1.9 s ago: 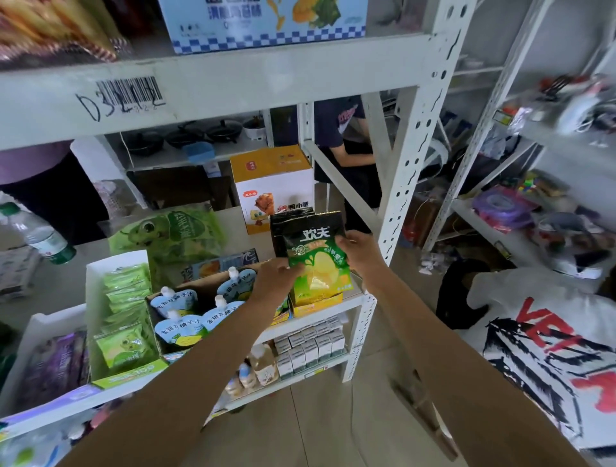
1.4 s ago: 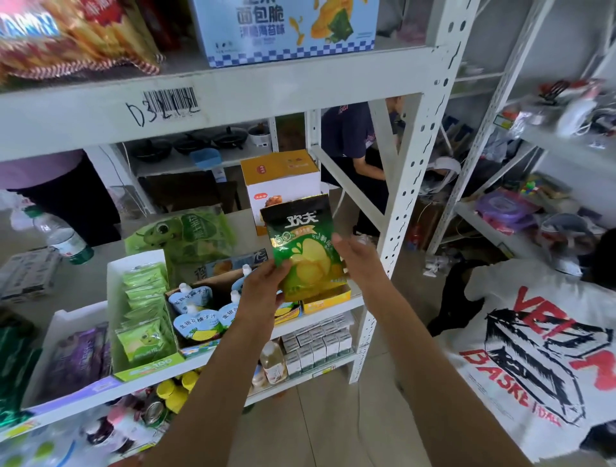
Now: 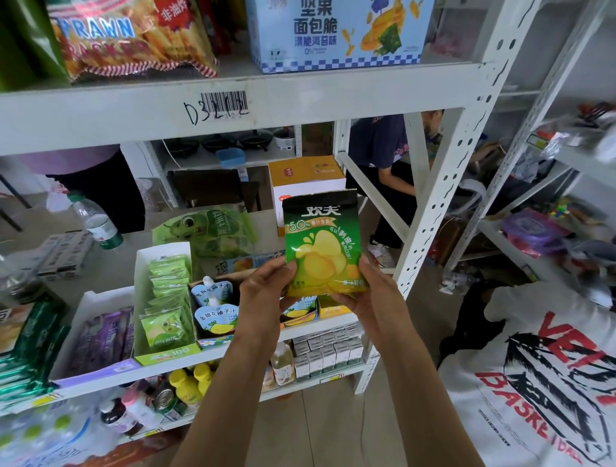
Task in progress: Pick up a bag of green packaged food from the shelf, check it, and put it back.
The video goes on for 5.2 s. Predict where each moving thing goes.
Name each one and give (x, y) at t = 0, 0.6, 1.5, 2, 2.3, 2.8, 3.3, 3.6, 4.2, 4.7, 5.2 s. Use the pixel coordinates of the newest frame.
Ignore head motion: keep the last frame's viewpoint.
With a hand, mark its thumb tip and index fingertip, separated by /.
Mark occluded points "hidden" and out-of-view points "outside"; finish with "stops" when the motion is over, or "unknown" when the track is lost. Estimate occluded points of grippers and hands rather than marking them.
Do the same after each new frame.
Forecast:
green and yellow mango candy bag: (323, 244) (323, 245) (307, 248) (323, 242) (320, 244) (313, 244) (311, 241) (313, 240) (314, 249) (313, 240) (338, 248)
left hand: (293, 265)/(295, 261) (287, 267)/(293, 259) (294, 266)/(303, 266) (289, 268)/(297, 265) (285, 269)/(290, 262) (279, 271)/(285, 268) (278, 268)/(285, 264) (279, 268)/(287, 264) (282, 267)/(293, 264) (314, 273)/(316, 256) (311, 249)/(305, 236)
right hand: (358, 256)/(341, 255) (359, 258)/(342, 254) (351, 256)/(348, 248) (360, 256)/(349, 257) (357, 259)/(346, 258) (353, 259)/(341, 258) (354, 253)/(338, 254) (356, 255)/(339, 252) (357, 258)/(343, 256) (334, 254)/(319, 247) (352, 255)/(349, 250)

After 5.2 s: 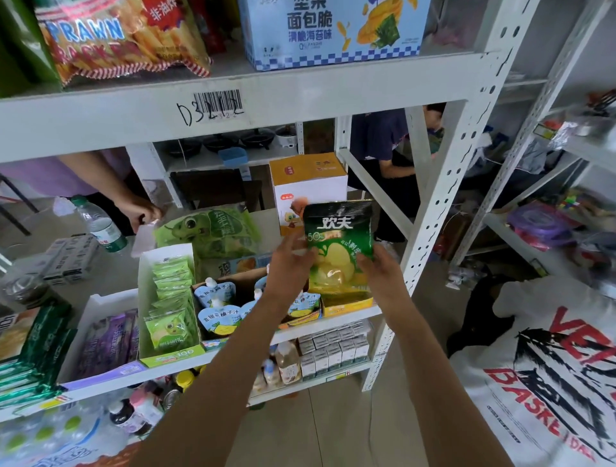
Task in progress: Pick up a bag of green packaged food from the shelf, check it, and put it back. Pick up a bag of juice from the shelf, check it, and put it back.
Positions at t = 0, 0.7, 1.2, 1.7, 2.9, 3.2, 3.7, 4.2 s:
green and yellow mango candy bag: (339, 247) (345, 262) (344, 269) (340, 268) (332, 275) stops
blue spouted juice pouch: (302, 306) (302, 306) (302, 306) hidden (297, 303) (284, 294) (268, 282) (265, 280)
left hand: (312, 249)/(306, 235) (325, 258)/(322, 267) (324, 268)/(315, 265) (333, 276)/(332, 265) (274, 310)/(279, 298) (266, 301)/(269, 297) (239, 289)/(246, 287) (235, 287)/(242, 284)
right hand: (354, 254)/(351, 249) (364, 264)/(363, 261) (360, 274)/(367, 265) (357, 275)/(353, 268) (311, 292)/(307, 289) (299, 275)/(295, 275) (289, 282)/(284, 281) (283, 282)/(283, 281)

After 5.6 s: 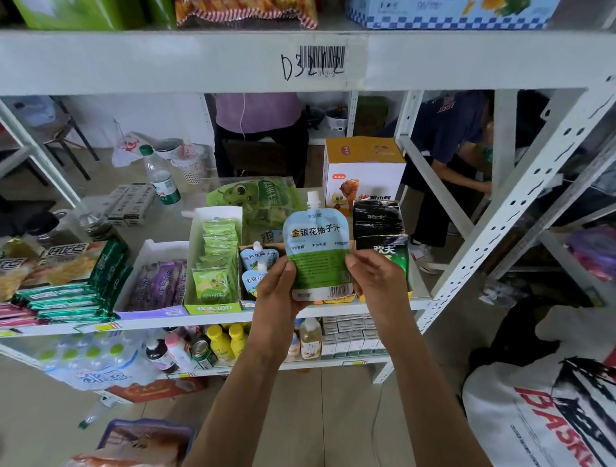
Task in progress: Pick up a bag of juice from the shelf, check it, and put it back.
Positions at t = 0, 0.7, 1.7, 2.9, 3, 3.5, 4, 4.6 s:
blue spouted juice pouch: (319, 252) (324, 250) (338, 249) (338, 277) (338, 278) (346, 274) stops
blue spouted juice pouch: (304, 280) (304, 280) (304, 280) (304, 280) (304, 280) (299, 283) (296, 280) (278, 268)
left hand: (292, 264)/(309, 255) (299, 263)/(314, 252) (317, 243)/(318, 241) (325, 262)/(318, 266) (316, 252)/(317, 255) (288, 280)/(290, 267) (289, 272)/(290, 270) (280, 283)/(281, 276)
right hand: (348, 258)/(343, 258) (352, 257)/(349, 260) (352, 258)/(346, 250) (350, 277)/(352, 277) (355, 276)/(350, 271) (308, 274)/(302, 262) (304, 269)/(309, 271) (300, 246)/(304, 247)

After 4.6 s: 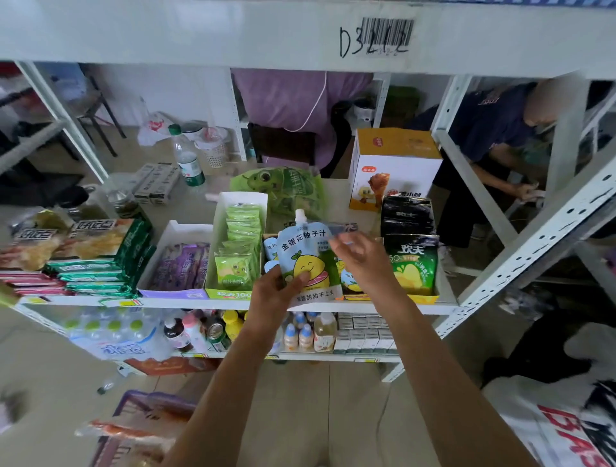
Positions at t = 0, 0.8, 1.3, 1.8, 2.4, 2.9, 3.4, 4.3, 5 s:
blue spouted juice pouch: (308, 262) (313, 253) (318, 251) (309, 250) (317, 253) (317, 253) (305, 251) (323, 245) (323, 270)
left hand: (307, 276)/(308, 269) (286, 268)/(300, 257) (295, 266)/(291, 246) (299, 260)/(314, 255) (291, 265)/(300, 263) (290, 264)/(300, 262) (288, 260)/(292, 257) (309, 233)/(309, 234) (306, 254)/(307, 257)
right hand: (331, 240)/(333, 241) (341, 258)/(337, 255) (332, 258)/(329, 255) (338, 252)/(325, 253) (346, 260)/(344, 253) (347, 260)/(345, 254) (332, 253)/(324, 247) (333, 243)/(335, 234) (336, 257)/(335, 259)

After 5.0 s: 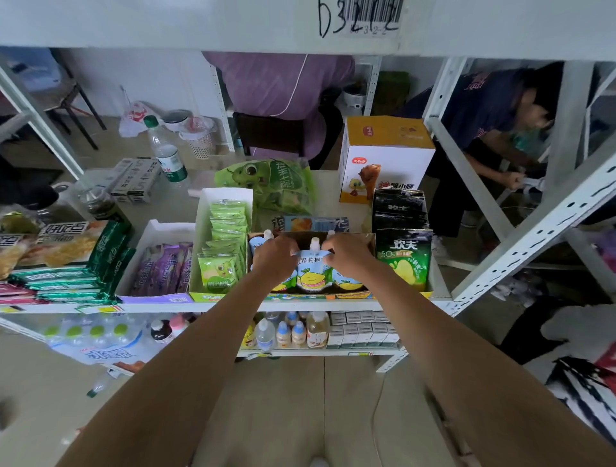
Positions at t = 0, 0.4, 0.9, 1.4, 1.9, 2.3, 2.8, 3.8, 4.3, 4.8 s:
blue spouted juice pouch: (313, 270) (312, 275) hidden hidden hidden hidden hidden hidden hidden (300, 275)
blue spouted juice pouch: (284, 280) (284, 280) (274, 274) (267, 269) (260, 258) (255, 254) (260, 261) (235, 271) (195, 249) (168, 237)
left hand: (294, 254)/(295, 256) (294, 254)/(298, 257) (255, 270)/(260, 258) (251, 261)/(255, 263) (228, 250)/(237, 249) (233, 272)/(236, 257) (239, 279)/(238, 262) (215, 279)/(233, 276) (181, 257)/(196, 249) (170, 248)/(176, 242)
right hand: (326, 256)/(325, 257) (322, 268)/(322, 263) (285, 263)/(282, 258) (280, 257)/(277, 255) (279, 248)/(279, 256) (280, 242)/(271, 244) (287, 246)/(275, 248) (269, 256)/(266, 256) (241, 239)/(238, 239) (214, 236)/(210, 228)

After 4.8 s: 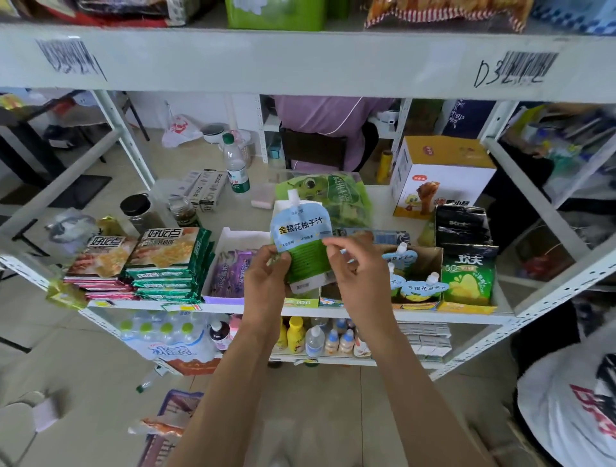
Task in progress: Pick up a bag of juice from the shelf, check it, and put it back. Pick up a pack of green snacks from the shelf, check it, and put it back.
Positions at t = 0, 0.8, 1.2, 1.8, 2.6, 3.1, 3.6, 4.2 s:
blue spouted juice pouch: (305, 246) (339, 243) (347, 258) (344, 276) stops
small light green rice cracker pack: (292, 278) (292, 278) (292, 278) (292, 278) (290, 277) (289, 272) (265, 248) (248, 239)
left hand: (285, 254)/(293, 249) (321, 232)/(318, 231) (323, 252)/(329, 251) (321, 269)/(328, 268) (269, 278)/(274, 278) (269, 280)/(274, 276) (250, 246)/(260, 249) (231, 253)/(238, 237)
right hand: (331, 246)/(326, 239) (344, 242)/(349, 234) (357, 244)/(358, 245) (357, 263)/(354, 264) (303, 274)/(304, 276) (309, 275)/(302, 269) (281, 243)/(282, 243) (265, 235)/(265, 234)

